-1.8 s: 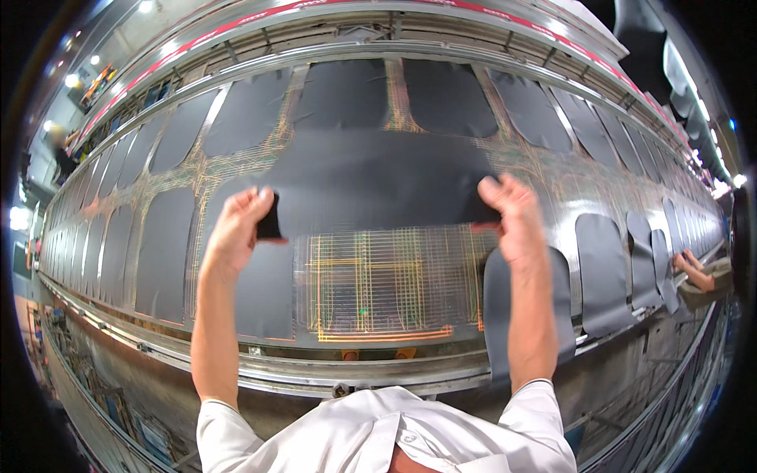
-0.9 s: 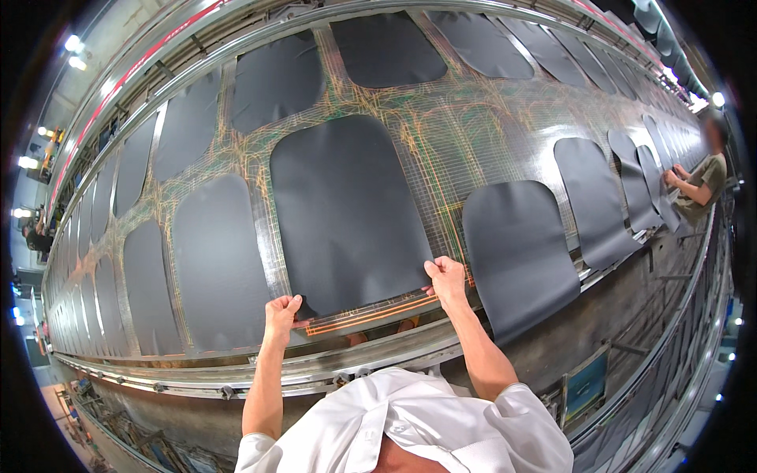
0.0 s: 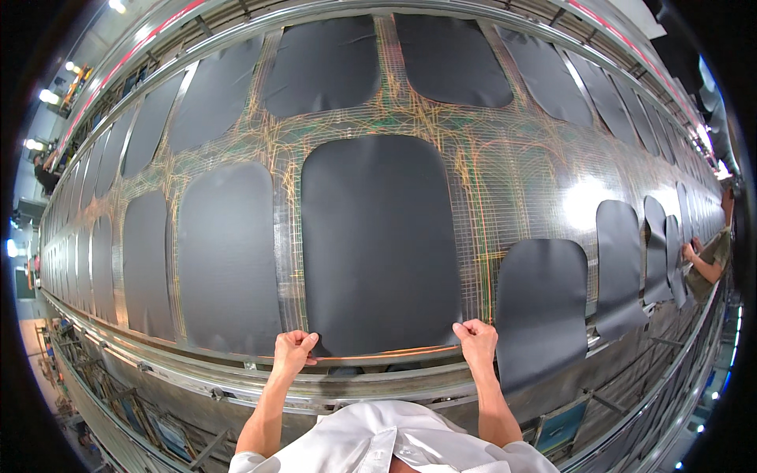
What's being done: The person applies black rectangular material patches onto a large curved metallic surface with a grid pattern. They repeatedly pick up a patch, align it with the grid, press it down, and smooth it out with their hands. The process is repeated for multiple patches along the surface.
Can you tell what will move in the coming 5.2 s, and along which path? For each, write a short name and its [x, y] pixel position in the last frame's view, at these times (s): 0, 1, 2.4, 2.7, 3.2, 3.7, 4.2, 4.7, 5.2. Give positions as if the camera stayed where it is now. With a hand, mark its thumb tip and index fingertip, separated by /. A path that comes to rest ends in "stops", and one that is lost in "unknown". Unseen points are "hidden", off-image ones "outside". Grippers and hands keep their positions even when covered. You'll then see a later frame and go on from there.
right hand: [456, 326]/[461, 330] [460, 334]/[464, 339] [461, 337]/[464, 344] [461, 339]/[464, 345] [459, 339]/[462, 346] [456, 335]/[460, 341] stops

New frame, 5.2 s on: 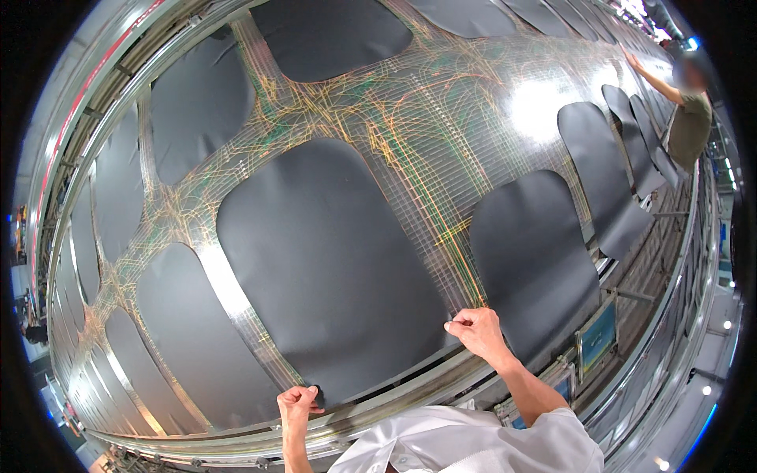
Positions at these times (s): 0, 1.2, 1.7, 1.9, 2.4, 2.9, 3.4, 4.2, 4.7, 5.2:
black rounded rectangular patch: [329, 270] [340, 261] [340, 256] [339, 258] [339, 258] [341, 267] [336, 269] [337, 279] stops
left hand: [312, 386]/[316, 397] [320, 382]/[322, 393] [321, 380]/[323, 389] [317, 379]/[322, 384] [328, 371]/[310, 361] [307, 260]/[283, 229] [295, 251]/[282, 222] [367, 392]/[353, 365] [362, 336]/[342, 307] [403, 378]/[402, 339]
right hand: [450, 325]/[455, 327] [452, 314]/[460, 319] [458, 311]/[463, 316] [468, 308]/[469, 303] [329, 366]/[299, 356] [313, 177]/[309, 145] [309, 290]/[313, 250] [408, 377]/[426, 332] [416, 369]/[431, 332] [425, 372]/[442, 342]

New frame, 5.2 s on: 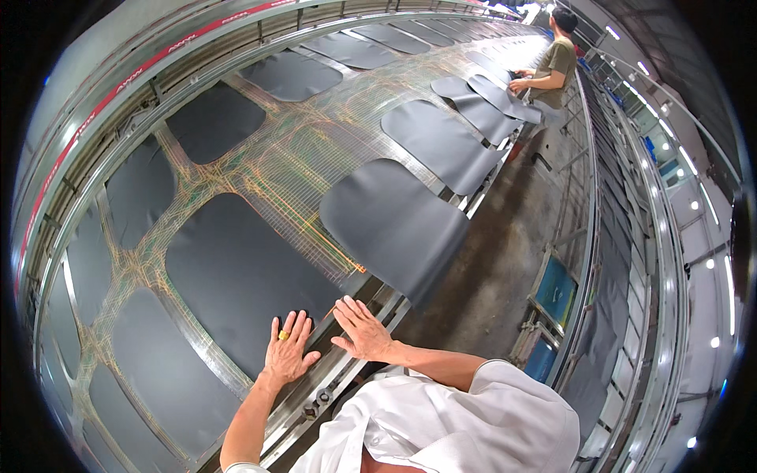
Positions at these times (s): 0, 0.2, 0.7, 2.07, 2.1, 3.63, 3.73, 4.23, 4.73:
black rounded rectangular patch: [393, 227] [393, 227] [393, 227] [425, 189] [423, 188] [241, 67] [251, 57] [317, 153] [329, 175]
left hand: [321, 354]/[307, 320] [310, 343]/[289, 311] [325, 344]/[304, 327] [377, 252]/[387, 260] [372, 247]/[382, 253] unknown
right hand: [334, 340]/[337, 309] [330, 342]/[331, 313] [443, 263]/[446, 248] [481, 156]/[488, 162] [478, 151]/[486, 156] outside outside [374, 145]/[376, 150] [397, 179]/[398, 183]

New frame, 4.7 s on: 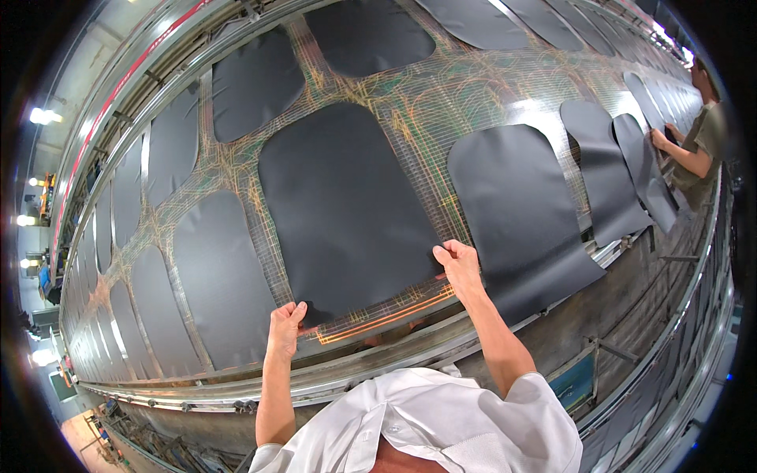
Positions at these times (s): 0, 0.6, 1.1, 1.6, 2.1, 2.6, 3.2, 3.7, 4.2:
black rounded rectangular patch: [345, 213] [350, 224] [352, 225] [356, 227] [358, 229] [360, 231] [352, 231] stops
left hand: [303, 302]/[307, 311] [312, 317]/[315, 328] [314, 323]/[317, 333] [322, 330]/[325, 339] [324, 334]/[326, 343] [324, 336]/[325, 346] [317, 336]/[319, 347] [316, 335]/[318, 346] [322, 339]/[324, 349]
right hand: [435, 248]/[434, 252] [441, 266]/[443, 272] [443, 276]/[448, 283] [449, 283]/[455, 291] [452, 288]/[459, 296] [454, 291]/[460, 298] [449, 290]/[454, 300] [448, 289]/[453, 299] [453, 294]/[458, 302]

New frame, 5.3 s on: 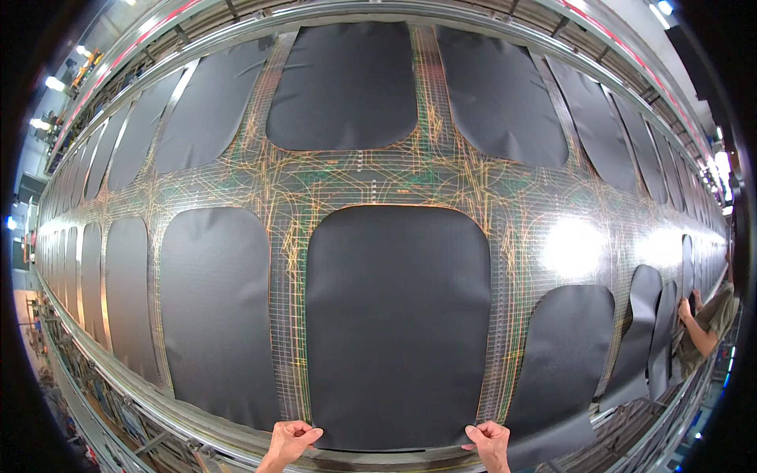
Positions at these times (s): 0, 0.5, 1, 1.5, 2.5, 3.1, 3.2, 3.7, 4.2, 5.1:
left hand: [319, 430]/[314, 436] [320, 429]/[314, 437] [319, 428]/[313, 436] [287, 415]/[287, 419] [321, 224]/[319, 216] [322, 218]/[319, 220] [322, 218]/[318, 219] [322, 216]/[316, 218] [322, 218]/[318, 221] [317, 212]/[311, 212]
right hand: [470, 426]/[472, 435] [470, 426]/[471, 434] [470, 425]/[471, 433] [487, 417]/[489, 422] [465, 218]/[465, 212] [461, 212]/[465, 214] [461, 212]/[465, 214] [461, 210]/[465, 212] [462, 212]/[465, 212] [524, 286]/[520, 280]

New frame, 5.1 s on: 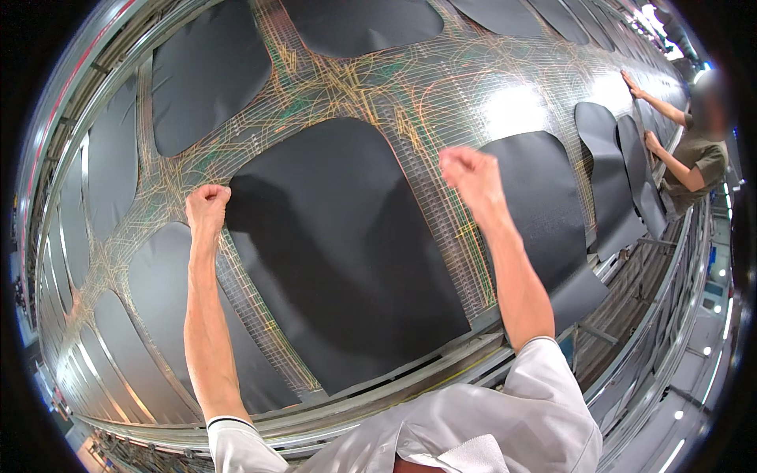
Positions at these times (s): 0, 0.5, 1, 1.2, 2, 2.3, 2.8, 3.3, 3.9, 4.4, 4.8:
right hand: [443, 159]/[438, 156] [387, 140]/[387, 130] [383, 134]/[382, 134] [384, 134]/[381, 134] [391, 134]/[384, 133] [388, 132]/[387, 131] [298, 212]/[281, 178] [300, 185]/[285, 157] [358, 130]/[358, 115] [358, 128]/[358, 113] [357, 125]/[349, 112]

